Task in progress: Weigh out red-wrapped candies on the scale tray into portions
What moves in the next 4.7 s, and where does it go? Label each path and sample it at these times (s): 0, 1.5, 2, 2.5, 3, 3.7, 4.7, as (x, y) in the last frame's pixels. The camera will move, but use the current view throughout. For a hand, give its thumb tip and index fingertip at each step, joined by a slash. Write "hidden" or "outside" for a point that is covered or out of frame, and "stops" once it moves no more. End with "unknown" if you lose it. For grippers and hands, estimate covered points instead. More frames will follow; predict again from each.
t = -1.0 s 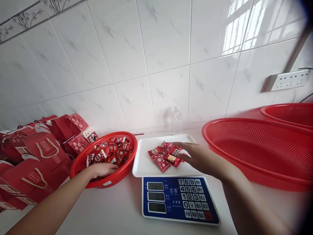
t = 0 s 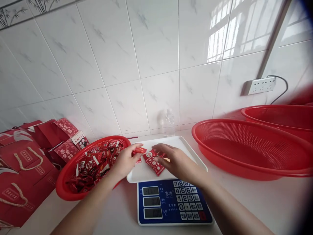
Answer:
bunch of red and gold wrapped candies: (157, 166) (157, 166) (157, 166) (157, 166) (157, 166) (159, 159) (162, 156)
small red candy with gold lettering: (140, 150) (158, 157) stops
red candy packet with round emblem: (136, 157) (143, 161) (143, 161) (138, 160) stops
small red wrapped candy: hidden (151, 153) (150, 153) (143, 151) (144, 151) (144, 152) (142, 150)
left hand: (142, 153)/(144, 145) (147, 148)/(146, 142) (148, 149)/(147, 143) (143, 145)/(140, 140) (144, 146)/(142, 141) stops

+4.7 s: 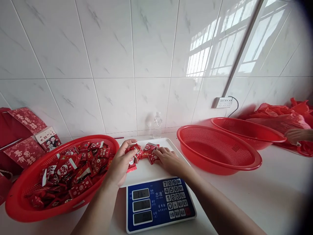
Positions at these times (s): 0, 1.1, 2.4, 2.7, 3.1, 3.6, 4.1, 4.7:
bunch of red and gold wrapped candies: (155, 157) hidden (218, 159) stops
bunch of red and white wrapped candies: (149, 148) (149, 148) (142, 155) (156, 140) (200, 135) (202, 147) stops
red candy packet with round emblem: (132, 163) (124, 164) (122, 161) (122, 162) (124, 163) (127, 160) (129, 163) (134, 159)
small red wrapped candy: (137, 151) (131, 149) (127, 147) (129, 147) (131, 149) (134, 150) (136, 150) (146, 152)
left hand: (138, 148)/(136, 142) (132, 146)/(130, 138) (128, 144)/(126, 138) (128, 145)/(127, 139) (131, 146)/(130, 139) (136, 148)/(134, 141) (138, 148)/(136, 142) (143, 150)/(139, 143)
right hand: (154, 159)/(152, 153) (189, 135)/(192, 127) (139, 153)/(143, 149) (158, 137)/(162, 136) (202, 133)/(206, 132) (152, 166)/(145, 159) (185, 143)/(178, 142) (147, 152)/(147, 156)

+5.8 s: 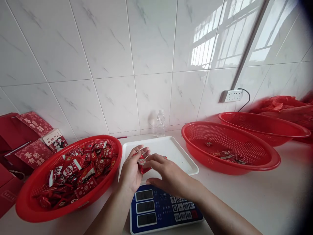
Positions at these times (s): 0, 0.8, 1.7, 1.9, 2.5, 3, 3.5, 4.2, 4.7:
red candy packet with round emblem: (142, 164) (151, 160) (151, 155) stops
small red wrapped candy: (164, 159) (161, 157) (159, 151) (161, 150) stops
left hand: (141, 151)/(141, 146) (146, 161)/(150, 161) (152, 158)/(153, 154) (111, 163)/(110, 164) (96, 196)/(98, 190) (104, 184)/(104, 188) (102, 174)/(101, 172) (111, 181)/(105, 189) (103, 186)/(104, 172)
right hand: (149, 176)/(143, 170) (163, 157)/(157, 157) (167, 161)/(158, 152) (168, 159)/(161, 149) (167, 161)/(161, 149) (168, 162)/(161, 149) stops

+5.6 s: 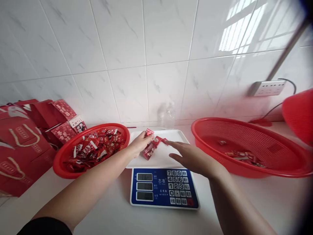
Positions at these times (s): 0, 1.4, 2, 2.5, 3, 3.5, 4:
red candy packet with round emblem: hidden hidden hidden (171, 136) (175, 133) (179, 129) (204, 120)
bunch of red patterned candy packets: (149, 145) (161, 152) (163, 152) (163, 147) (159, 147) stops
left hand: (154, 133)/(153, 135) (164, 158)/(163, 143) (166, 157)/(163, 139) (165, 150)/(162, 136) (157, 150)/(157, 136) (154, 142)/(153, 135) (107, 154)/(104, 153)
right hand: (171, 153)/(164, 140) (168, 148)/(164, 144) (169, 148)/(164, 150) (176, 136)/(172, 138) (180, 133)/(177, 134) (184, 128)/(182, 129) (204, 119)/(207, 123)

